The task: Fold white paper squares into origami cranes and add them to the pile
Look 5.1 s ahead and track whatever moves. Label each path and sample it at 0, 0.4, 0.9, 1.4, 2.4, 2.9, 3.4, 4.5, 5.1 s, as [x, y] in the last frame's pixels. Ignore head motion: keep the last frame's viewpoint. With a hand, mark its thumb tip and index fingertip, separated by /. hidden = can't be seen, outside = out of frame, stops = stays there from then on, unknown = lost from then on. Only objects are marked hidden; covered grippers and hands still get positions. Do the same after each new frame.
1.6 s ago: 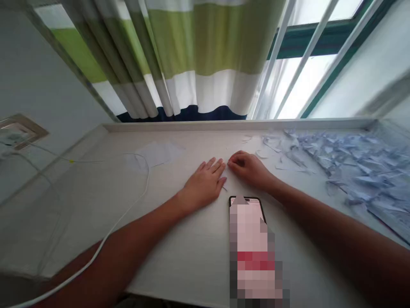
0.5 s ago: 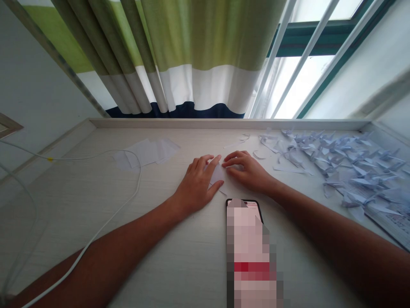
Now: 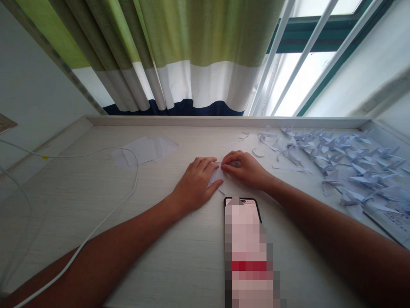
right hand: [224, 165]/[220, 169] [225, 165]/[221, 169] [224, 166]/[223, 170] [223, 165]/[224, 169] [232, 167]/[223, 168] [225, 164]/[223, 168] [224, 166]/[224, 170] stops

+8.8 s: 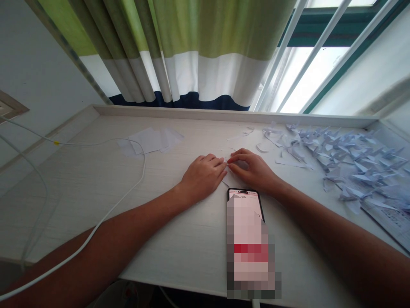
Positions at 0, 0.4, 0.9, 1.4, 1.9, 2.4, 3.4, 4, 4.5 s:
folded white paper triangle: [228, 172] [228, 173] [228, 172] [228, 172] [227, 171] [227, 172] [224, 169] [221, 165] [217, 167]
left hand: [226, 171]/[227, 165] [227, 171]/[225, 168] [226, 171]/[226, 167] [226, 171]/[225, 167] [226, 171]/[226, 169] [226, 173]/[228, 169] [225, 173]/[226, 157] [224, 169]/[224, 149] [226, 169]/[226, 153]

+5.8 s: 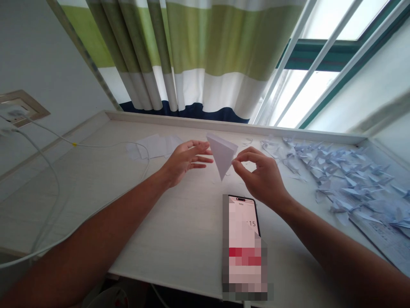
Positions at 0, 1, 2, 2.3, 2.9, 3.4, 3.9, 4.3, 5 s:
folded white paper triangle: [222, 153] [217, 160] stops
left hand: [211, 144]/[211, 146] [230, 167]/[227, 168] [229, 168]/[228, 169] [229, 167]/[227, 169] [231, 165]/[229, 164] [227, 164]/[226, 169] [227, 163]/[227, 167] [229, 168]/[228, 170] [230, 166]/[228, 170]
right hand: [234, 161]/[234, 166] [228, 168]/[226, 172] [228, 169]/[228, 178] [227, 170]/[226, 178] [229, 169]/[227, 172] [227, 172]/[222, 176] [229, 168]/[228, 171] [228, 169]/[229, 174] [228, 170]/[226, 171]

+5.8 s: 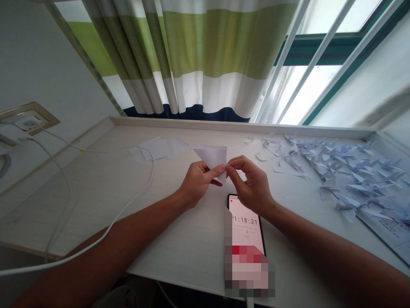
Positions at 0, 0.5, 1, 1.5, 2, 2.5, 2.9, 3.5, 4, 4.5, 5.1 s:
left hand: [229, 164]/[229, 168] [225, 161]/[226, 165] [226, 162]/[225, 166] [225, 164]/[224, 165] [226, 168]/[224, 172] [228, 167]/[227, 174] [231, 167]/[233, 171] [228, 167]/[229, 169] [228, 168]/[229, 168] [230, 169]/[231, 173] [229, 166]/[224, 178]
right hand: [227, 167]/[228, 171] [224, 171]/[223, 167] [227, 164]/[229, 166] [225, 168]/[223, 174] [227, 170]/[226, 175] [228, 173]/[229, 181] [231, 174]/[229, 179] [227, 170]/[226, 178] [228, 170]/[229, 178] [230, 173]/[235, 184] [246, 163]/[246, 176]

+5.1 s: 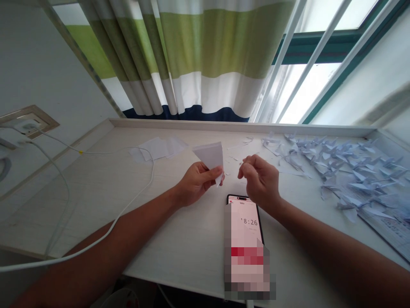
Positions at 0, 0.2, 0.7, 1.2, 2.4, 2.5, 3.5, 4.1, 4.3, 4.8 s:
folded white paper triangle: [211, 157] [219, 161] [224, 159] [221, 167] stops
left hand: [227, 166]/[222, 178] [223, 169]/[223, 185] [225, 173]/[217, 163] [218, 177]/[221, 175] [218, 177]/[218, 178] [219, 179]/[218, 179] [221, 181]/[221, 178] [220, 180]/[220, 178] [220, 178]/[221, 176] [218, 176]/[221, 171]
right hand: [245, 163]/[244, 176] [241, 158]/[245, 163] [229, 160]/[230, 167] [224, 168]/[229, 175] [224, 174]/[222, 177] [224, 174]/[222, 177] [223, 173]/[221, 177] [224, 168]/[222, 169] [223, 169]/[223, 171] [222, 169]/[223, 172]

